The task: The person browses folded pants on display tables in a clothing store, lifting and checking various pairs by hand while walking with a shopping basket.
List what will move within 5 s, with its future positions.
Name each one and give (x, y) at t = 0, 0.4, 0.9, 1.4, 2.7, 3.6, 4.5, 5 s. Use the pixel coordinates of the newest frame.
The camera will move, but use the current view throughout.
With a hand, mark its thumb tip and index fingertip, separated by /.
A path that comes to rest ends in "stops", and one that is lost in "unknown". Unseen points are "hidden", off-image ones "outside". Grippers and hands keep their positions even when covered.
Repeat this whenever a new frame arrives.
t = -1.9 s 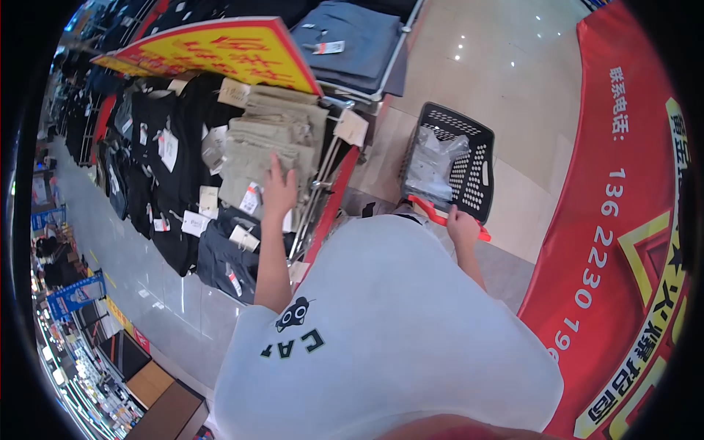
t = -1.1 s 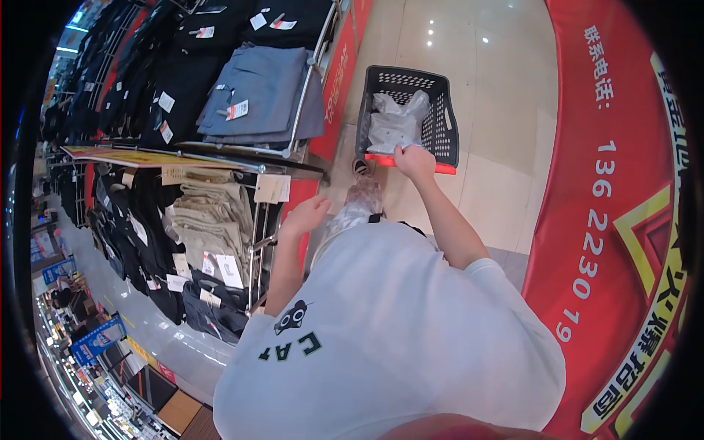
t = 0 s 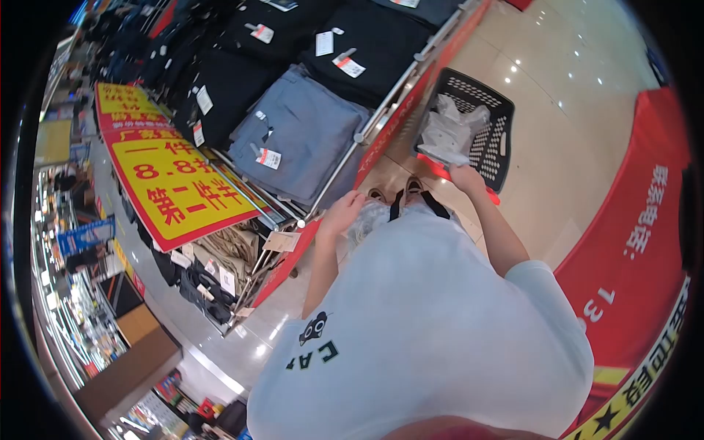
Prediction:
black shopping basket with red handle: (465, 132) (465, 125) (461, 123) (457, 113) (474, 80) (474, 80) (491, 65) (489, 43)
left hand: (363, 198)/(362, 198) (367, 211)/(367, 212) (341, 190)/(345, 190) (286, 187)/(283, 190) (297, 190)/(307, 194) (285, 190)/(283, 195) (289, 124)/(297, 130) (288, 125)/(300, 130)
right hand: (452, 164)/(458, 174) (453, 155)/(459, 161) (456, 151)/(461, 160) (463, 128)/(468, 142) (283, 81)/(292, 77) (397, 74)/(402, 70) (477, 88)/(484, 91) (484, 56)/(496, 60)

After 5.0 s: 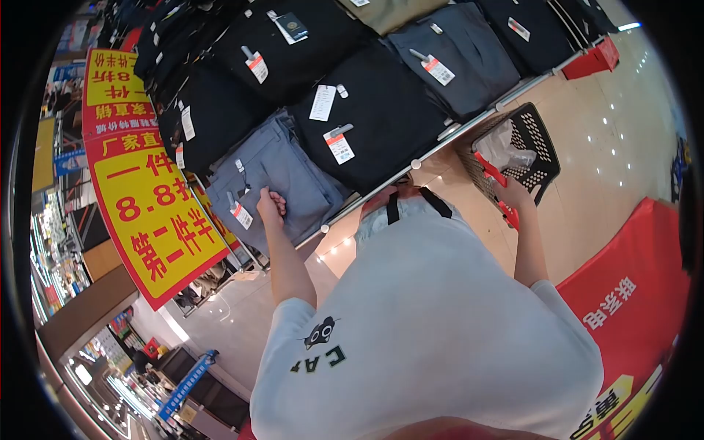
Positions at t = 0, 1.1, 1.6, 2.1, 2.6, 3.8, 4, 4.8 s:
black shopping basket with red handle: (509, 157) (512, 125) stops
left hand: (265, 187)/(275, 196) (281, 143)/(288, 146) (302, 108)/(296, 119) (293, 118)/(293, 124) (362, 175)/(352, 184) (291, 134)/(298, 134) (270, 82)/(264, 91) (256, 91)/(253, 91)
right hand: (491, 182)/(504, 184) (401, 83)/(409, 69) (373, 56)/(387, 53) (382, 56)/(393, 55) (422, 113)/(431, 110) (393, 59)/(394, 58) (342, 29)/(354, 25) (338, 26)/(345, 24)

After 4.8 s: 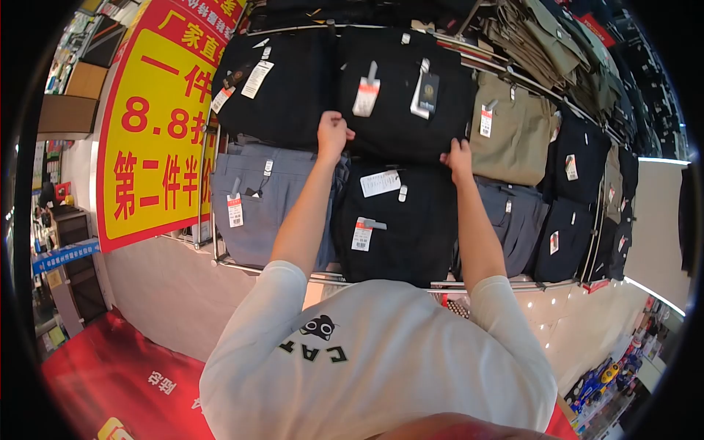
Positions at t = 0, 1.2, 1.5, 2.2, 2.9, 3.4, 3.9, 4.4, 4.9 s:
black shopping basket with red handle: (454, 305) hidden hidden (457, 334) (482, 343) (510, 350) (524, 340) (548, 319) (548, 319)
left hand: (343, 121)/(339, 115) (346, 72)/(341, 76) (332, 128)/(334, 128) (370, 298)/(359, 296) (347, 312)/(341, 313) (399, 318)/(393, 319) (470, 287)/(464, 287) (466, 267)/(459, 268) (465, 266)/(456, 260)
right hand: (454, 137)/(458, 135) (456, 83)/(465, 85) (460, 145)/(461, 146) (448, 341)/(462, 345) (468, 339)/(467, 340) (502, 341)/(501, 341) (523, 339)/(521, 339) (544, 318)/(547, 318) (530, 243)/(532, 243)

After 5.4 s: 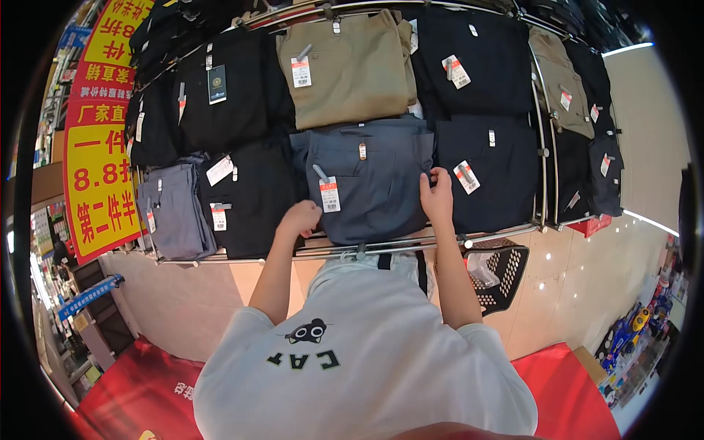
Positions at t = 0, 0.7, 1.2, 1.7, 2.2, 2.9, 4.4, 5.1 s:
black shopping basket with red handle: (487, 276) (487, 276) (487, 276) (483, 290) (499, 299) (521, 294) (540, 257) (540, 257)
left hand: (318, 211)/(318, 217) (306, 108)/(302, 108) (295, 107)/(296, 109) (352, 212)/(346, 226) (397, 215)/(391, 222) (397, 212)/(388, 221) (452, 193)/(439, 199) (453, 189)/(444, 200)
right hand: (425, 175)/(436, 169) (396, 99)/(397, 103) (402, 102)/(401, 103) (493, 276)/(497, 277) (497, 298)/(491, 301) (525, 298)/(518, 299) (532, 194)/(547, 185) (528, 185)/(531, 188)

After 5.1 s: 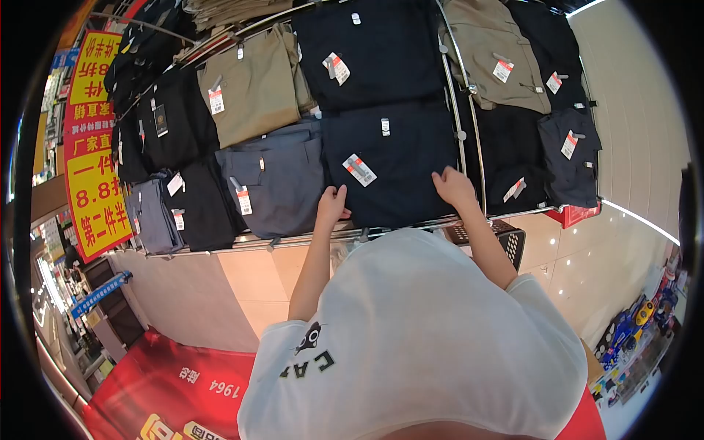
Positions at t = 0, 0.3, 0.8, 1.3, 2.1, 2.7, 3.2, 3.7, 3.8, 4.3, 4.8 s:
black shopping basket with red handle: (493, 244) (493, 244) (493, 244) (493, 244) (493, 244) (482, 279) (492, 278) (505, 282) (507, 282) (515, 279) (521, 270)
left hand: (345, 186)/(342, 196) (360, 203)/(352, 208) (359, 212)/(355, 212) (324, 112)/(322, 121) (332, 159)/(335, 163) (392, 227)/(386, 234) (378, 259)/(372, 264) (380, 300)/(377, 299) (381, 296)/(377, 295) (389, 273)/(387, 272) (387, 258)/(385, 262)
right hand: (435, 175)/(445, 177) (412, 143)/(422, 125) (417, 118)/(422, 106) (420, 86)/(436, 87) (440, 170)/(438, 170) (451, 298)/(457, 303) (470, 293)/(471, 296) (492, 298)/(492, 296) (495, 298)/(494, 297) (509, 294)/(509, 293) (527, 289)/(529, 290)

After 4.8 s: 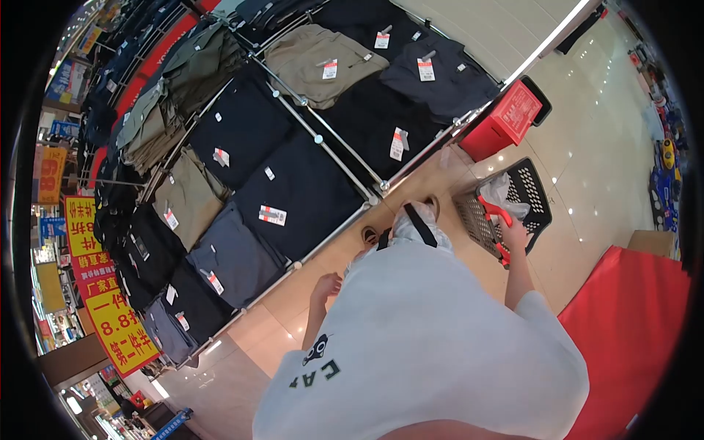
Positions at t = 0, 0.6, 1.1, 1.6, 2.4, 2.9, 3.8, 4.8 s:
black shopping basket with red handle: (503, 211) (519, 165) stops
left hand: (336, 274)/(341, 280) (387, 142)/(385, 149) (396, 156)/(386, 153) (387, 157)/(378, 158) (367, 134)/(366, 143) (310, 57)/(297, 55) (311, 64)/(298, 61) (387, 44)/(374, 36)
right hand: (500, 218)/(508, 218) (424, 103)/(424, 99) (415, 124)/(415, 122) (370, 104)/(355, 86) (367, 102)/(354, 88) (368, 104)/(355, 89) (369, 103)/(357, 89) (369, 107)/(361, 92)

